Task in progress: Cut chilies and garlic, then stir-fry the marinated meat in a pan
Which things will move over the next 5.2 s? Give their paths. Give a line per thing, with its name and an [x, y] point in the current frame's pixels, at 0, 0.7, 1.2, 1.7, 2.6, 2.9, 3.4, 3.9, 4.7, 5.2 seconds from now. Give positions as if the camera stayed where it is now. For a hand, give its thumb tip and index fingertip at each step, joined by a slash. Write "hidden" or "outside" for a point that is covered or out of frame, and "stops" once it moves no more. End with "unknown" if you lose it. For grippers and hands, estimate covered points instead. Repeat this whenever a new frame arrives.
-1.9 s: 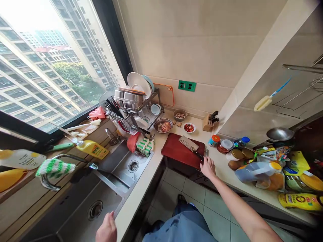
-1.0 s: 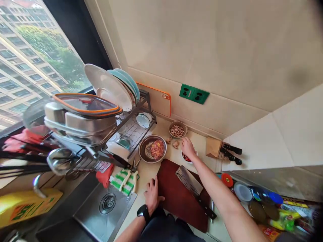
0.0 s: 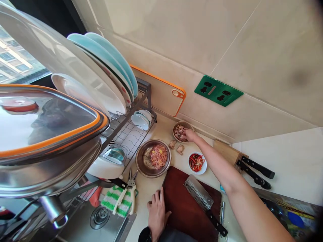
steel cleaver with black handle: [203, 198] [203, 198] [203, 198] [203, 198] [211, 210] [199, 213] [213, 228] [191, 214] [203, 229] [184, 208]
garlic clove: hidden hidden hidden [187, 146] [193, 202] [194, 202] [195, 203] [196, 204] stops
left hand: [166, 209]/[164, 188] [180, 193]/[182, 195] [181, 197]/[182, 199] [186, 205]/[188, 207] [174, 210]/[174, 210] [173, 209]/[173, 208] [193, 208]/[195, 206] [174, 202]/[174, 201] unknown
right hand: [182, 135]/[184, 136] [185, 200]/[179, 191] [186, 138]/[184, 137] [188, 153]/[187, 152] [212, 235]/[212, 231] outside outside outside outside outside

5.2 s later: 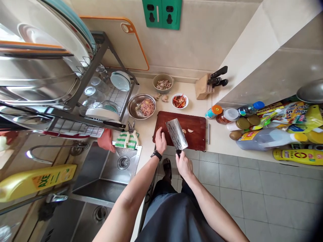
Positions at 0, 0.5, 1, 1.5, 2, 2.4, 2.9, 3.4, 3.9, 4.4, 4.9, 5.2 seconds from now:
steel cleaver with black handle: [177, 136] [178, 131] [188, 134] [199, 132] [198, 126] [197, 122] stops
garlic clove: hidden hidden hidden [174, 134] [176, 132] [178, 129] [181, 125] [152, 149] outside outside outside outside
left hand: [163, 132]/[163, 127] [160, 132]/[160, 127] [162, 132]/[162, 128] [175, 133]/[174, 128] [185, 134]/[185, 129] [185, 133]/[186, 129] [184, 126]/[184, 124] [154, 151]/[156, 147] outside/[57, 239] outside outside outside
right hand: [177, 155]/[180, 154] [175, 152]/[180, 151] [186, 153]/[186, 154] [201, 147]/[203, 148] [203, 139]/[205, 139] [192, 132]/[190, 131] [184, 124]/[182, 124] [153, 147]/[153, 150] outside outside outside outside

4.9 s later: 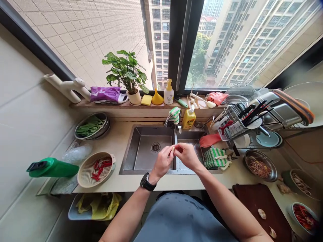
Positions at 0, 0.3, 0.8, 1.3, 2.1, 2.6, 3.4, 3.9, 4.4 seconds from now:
garlic clove: [173, 149] [171, 148] [164, 151] [152, 152] [200, 177] hidden hidden hidden hidden
garlic clove: [262, 214] [262, 214] [262, 214] [262, 214] [263, 211] [263, 210] [286, 205] [286, 203] [280, 198]
left hand: [174, 151]/[178, 146] [171, 151]/[175, 145] [163, 148]/[164, 146] [153, 148]/[154, 147] [203, 176]/[201, 174] [291, 222]/[281, 216] [312, 220]/[305, 210] [307, 210]/[292, 205] [299, 206]/[288, 203]
right hand: [175, 150]/[173, 153] [173, 151]/[171, 154] [167, 150]/[166, 152] [161, 144]/[160, 141] [265, 213]/[265, 209] [281, 221]/[280, 215] [316, 222]/[312, 216] [309, 216]/[306, 213] [299, 209]/[290, 199]

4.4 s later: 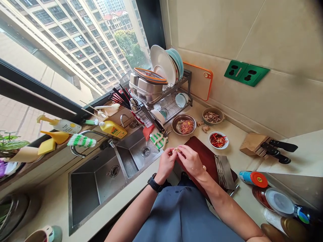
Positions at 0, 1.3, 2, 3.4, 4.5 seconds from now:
garlic clove: [176, 150] [175, 151] [199, 156] stops
garlic clove: [204, 167] [204, 167] [204, 167] [123, 167] [31, 203]
left hand: [179, 150]/[179, 150] [177, 151]/[176, 156] [178, 151]/[177, 153] [124, 163]/[128, 164] [36, 200]/[53, 191]
right hand: [179, 152]/[174, 149] [178, 151]/[174, 149] [196, 152]/[196, 156] [128, 166]/[130, 168] [45, 196]/[51, 187]

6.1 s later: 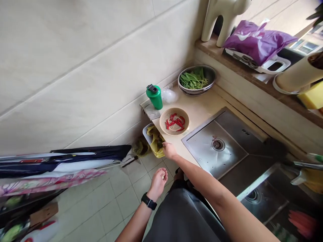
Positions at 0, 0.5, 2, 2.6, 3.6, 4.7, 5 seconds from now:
garlic clove: [164, 174] [179, 166] outside outside outside outside outside
left hand: [166, 175]/[164, 171] [183, 168]/[184, 164] outside outside unknown
right hand: [162, 150]/[161, 145] [216, 152]/[216, 150] outside outside unknown

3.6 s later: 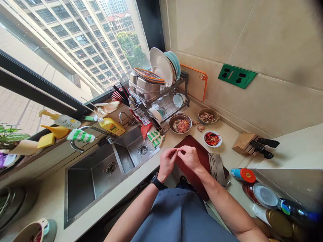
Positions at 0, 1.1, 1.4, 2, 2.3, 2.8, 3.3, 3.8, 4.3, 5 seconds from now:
garlic clove: [177, 151] [177, 152] [179, 156] [189, 158] stops
left hand: [178, 152]/[179, 150] [175, 150]/[173, 149] [180, 151]/[176, 151] [191, 155]/[191, 154] [195, 161]/[195, 159] [194, 167]/[195, 167] [116, 203]/[116, 201] outside [93, 236]/[98, 232] [187, 170]/[190, 163]
right hand: [179, 151]/[175, 152] [179, 151]/[178, 152] [181, 157]/[180, 155] [200, 157]/[198, 157] [206, 160]/[205, 162] [195, 170]/[195, 173] [137, 189]/[138, 185] [139, 199]/[145, 194] [185, 201]/[189, 193] [215, 187]/[219, 178]

